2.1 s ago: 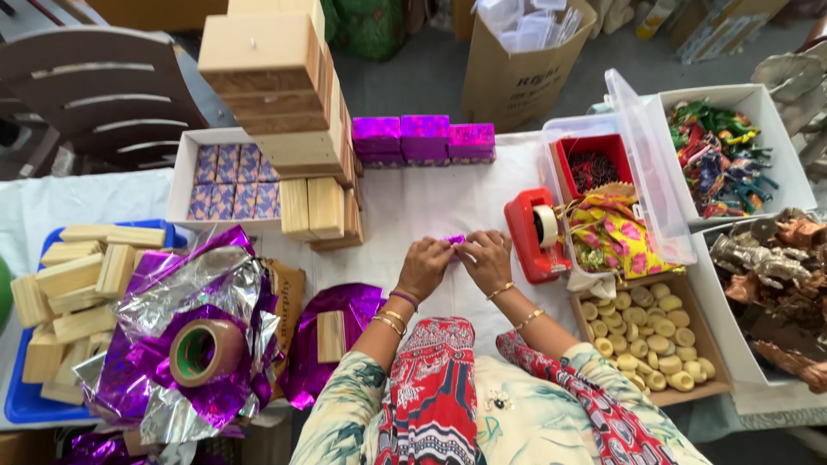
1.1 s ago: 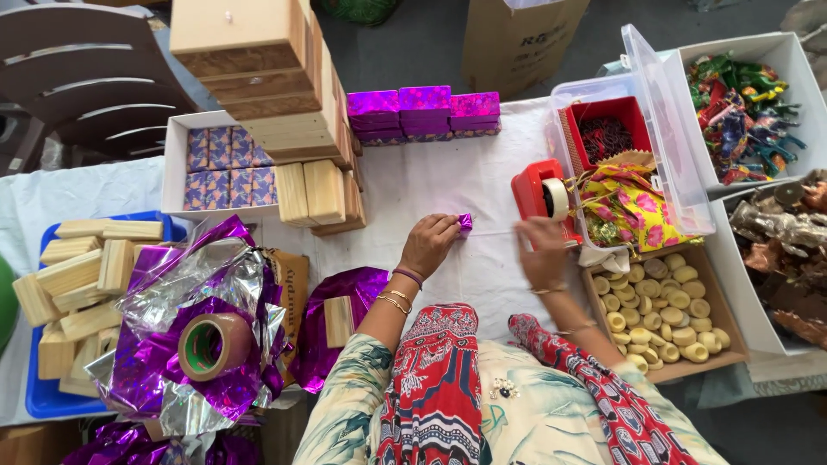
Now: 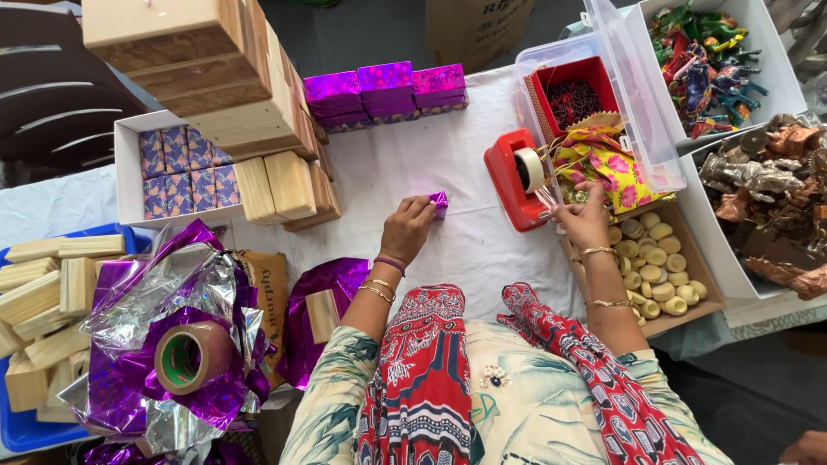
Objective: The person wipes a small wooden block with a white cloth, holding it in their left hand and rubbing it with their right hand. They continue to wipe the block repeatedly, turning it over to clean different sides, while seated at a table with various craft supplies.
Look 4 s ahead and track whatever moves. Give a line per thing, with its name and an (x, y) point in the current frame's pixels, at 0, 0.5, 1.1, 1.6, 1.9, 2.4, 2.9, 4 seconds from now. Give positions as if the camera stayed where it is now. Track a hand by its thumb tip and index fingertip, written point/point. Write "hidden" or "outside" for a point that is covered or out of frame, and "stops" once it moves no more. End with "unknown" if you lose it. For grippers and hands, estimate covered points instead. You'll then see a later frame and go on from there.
strip of clear tape: (547, 199) (547, 213) (555, 216) (464, 213) (453, 211) (446, 207) (446, 205) hidden
right hand: (554, 206)/(576, 190) (550, 217)/(571, 205) (549, 222)/(565, 216) (473, 224)/(476, 220) (451, 214)/(458, 201) (444, 205)/(467, 201) (444, 205)/(466, 199) (443, 211)/(449, 212)

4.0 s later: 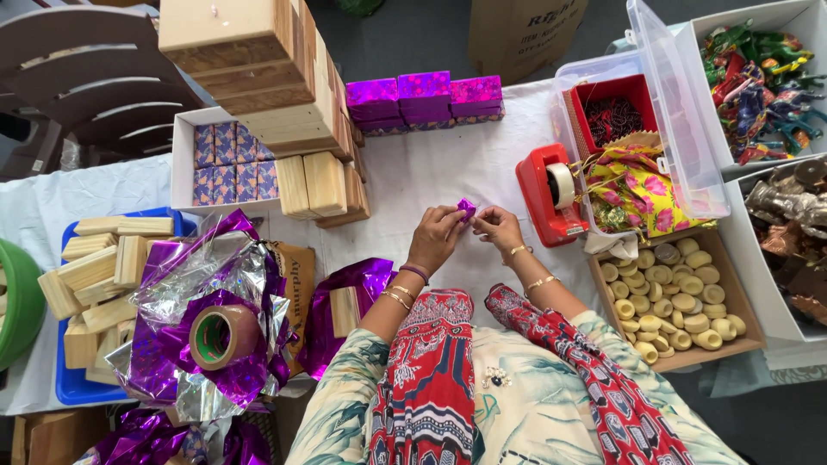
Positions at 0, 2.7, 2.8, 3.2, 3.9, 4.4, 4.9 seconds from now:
purple foil-wrapped block: (464, 212) (470, 91) stops
small pale wooden block: (292, 186) (292, 186) (292, 186) (292, 186) (286, 185) (310, 280) (429, 303)
white cloth: (612, 244) (612, 244) (612, 244) (612, 244) (637, 260) (581, 264) (481, 331)
right hand: (472, 218)/(478, 219) (473, 110)/(486, 72) (457, 146)/(462, 118) (492, 309)/(476, 285) (595, 279)/(604, 270) (595, 258)/(598, 260) (520, 284)/(521, 281)

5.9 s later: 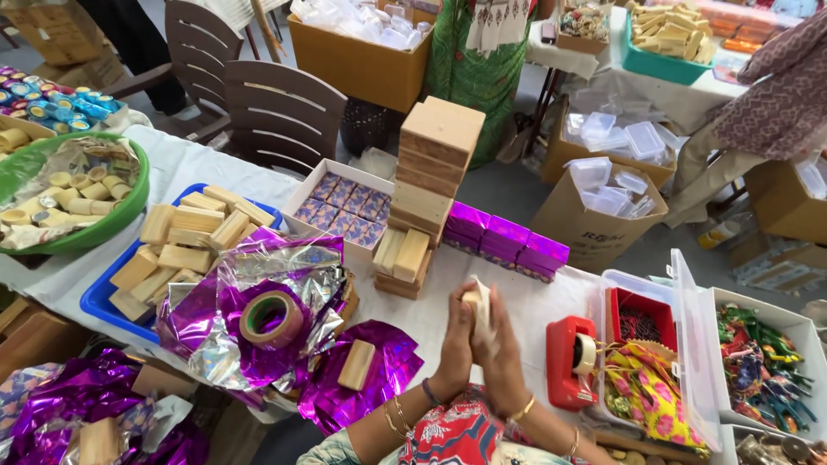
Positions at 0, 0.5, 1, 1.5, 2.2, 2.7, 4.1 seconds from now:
small pale wooden block: (476, 314) (441, 313) (471, 298) (463, 312) (462, 333) (467, 316) (487, 328)
white cloth: (483, 310) (443, 324) (456, 308) (477, 316) (472, 304) (474, 293) (495, 318)
left hand: (462, 307)/(477, 288) (422, 293)/(443, 285) (440, 287)/(464, 279) (454, 304)/(468, 287) (462, 316)/(474, 300) (456, 307)/(470, 300) (497, 344)/(484, 304)
right hand: (484, 330)/(495, 291) (451, 355)/(452, 314) (465, 342)/(465, 303) (494, 314)/(489, 288) (477, 305)/(479, 278) (480, 317)/(483, 287) (514, 315)/(481, 311)

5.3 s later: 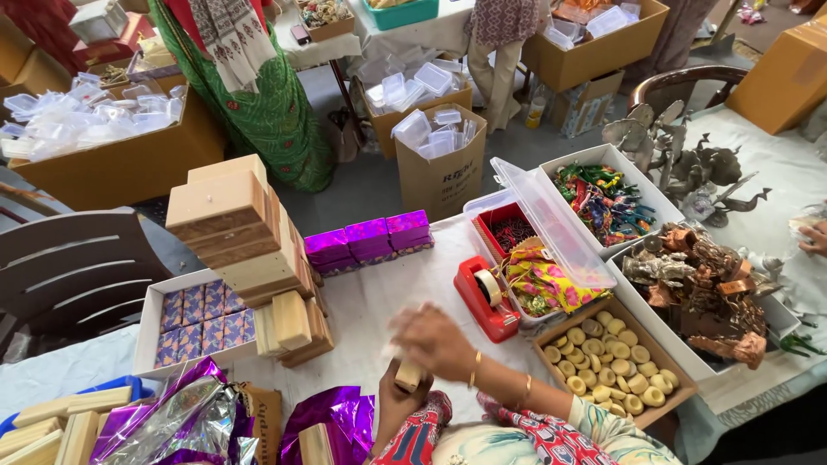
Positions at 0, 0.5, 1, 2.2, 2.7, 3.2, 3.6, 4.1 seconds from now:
small pale wooden block: (410, 372) (408, 368) (402, 384) (460, 399) (472, 413) (464, 395) (451, 378) (440, 389)
white cloth: (397, 344) (399, 338) (400, 361) (453, 392) (473, 392) (463, 369) (445, 353) (428, 381)
left hand: (428, 378)/(410, 343) (426, 382)/(419, 361) (429, 383)/(416, 363) (483, 402)/(426, 355) (499, 430)/(437, 380) (491, 411)/(439, 362) (478, 397)/(428, 346) (462, 393)/(411, 347)
right hand: (401, 361)/(387, 350) (410, 346)/(398, 343) (404, 379)/(401, 370) (459, 387)/(455, 375) (477, 394)/(473, 385) (469, 375)/(464, 368) (450, 360)/(446, 353) (434, 374)/(428, 363)

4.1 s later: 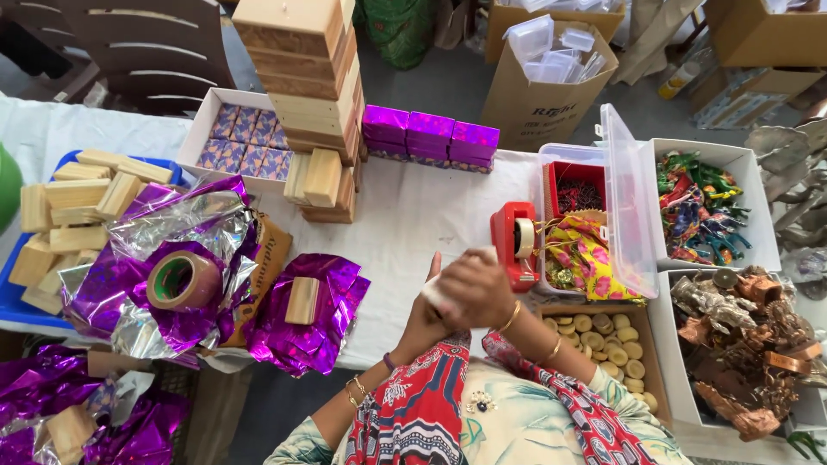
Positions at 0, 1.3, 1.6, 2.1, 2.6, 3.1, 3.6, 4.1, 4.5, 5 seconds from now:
small pale wooden block: (446, 305) (452, 232) (467, 234) (452, 236) (453, 239) (468, 236) (480, 286) (469, 285) (465, 290) (467, 284)
white cloth: (439, 292) (470, 242) (486, 242) (468, 263) (466, 266) (480, 251) (482, 243) (469, 236) (460, 240) (467, 233)
left hand: (464, 317)/(437, 256) (444, 248)/(446, 235) (457, 252)/(453, 231) (450, 249)/(431, 213) (447, 252)/(431, 213) (460, 249)/(450, 218) (476, 275)/(477, 253) (452, 258)/(463, 249) (443, 266)/(455, 255) (454, 260)/(467, 252)
right hand: (447, 289)/(446, 277) (462, 259)/(474, 224) (478, 263)/(488, 230) (467, 277)/(480, 240) (466, 268)/(477, 237) (483, 244)/(488, 214) (486, 250)/(489, 225) (470, 247)/(474, 216) (456, 256)/(461, 224) (467, 242)/(468, 211)

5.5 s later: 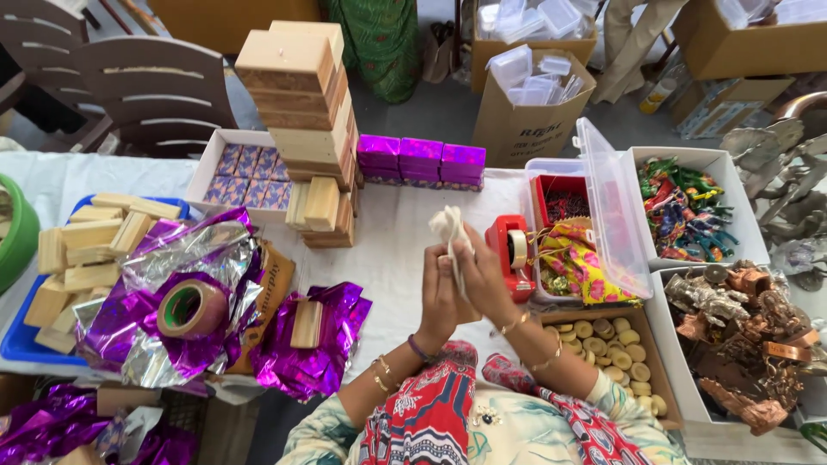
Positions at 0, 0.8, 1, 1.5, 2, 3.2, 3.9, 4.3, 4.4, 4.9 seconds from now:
small pale wooden block: (457, 287) (431, 260) (443, 279) (427, 270) (435, 275) (416, 276) (443, 276) (426, 266) (430, 270) (431, 272)
white cloth: (452, 238) (447, 266) (448, 269) (422, 293) (414, 280) (457, 306) (443, 292) (435, 295) (432, 264) (433, 262)
left hand: (442, 262)/(454, 254) (408, 238)/(428, 226) (426, 261)/(444, 242) (408, 262)/(442, 259) (418, 267)/(444, 262) (388, 257)/(418, 253) (444, 285)/(441, 264) (404, 261)/(432, 256) (425, 266)/(435, 249) (410, 262)/(435, 248)
right hand: (455, 249)/(451, 226) (457, 288)/(451, 255) (457, 284)/(450, 248) (448, 292)/(437, 258) (436, 304)/(428, 266) (457, 296)/(462, 265) (439, 316)/(431, 280) (431, 317)/(420, 279) (436, 298)/(418, 262) (440, 283)/(427, 245)

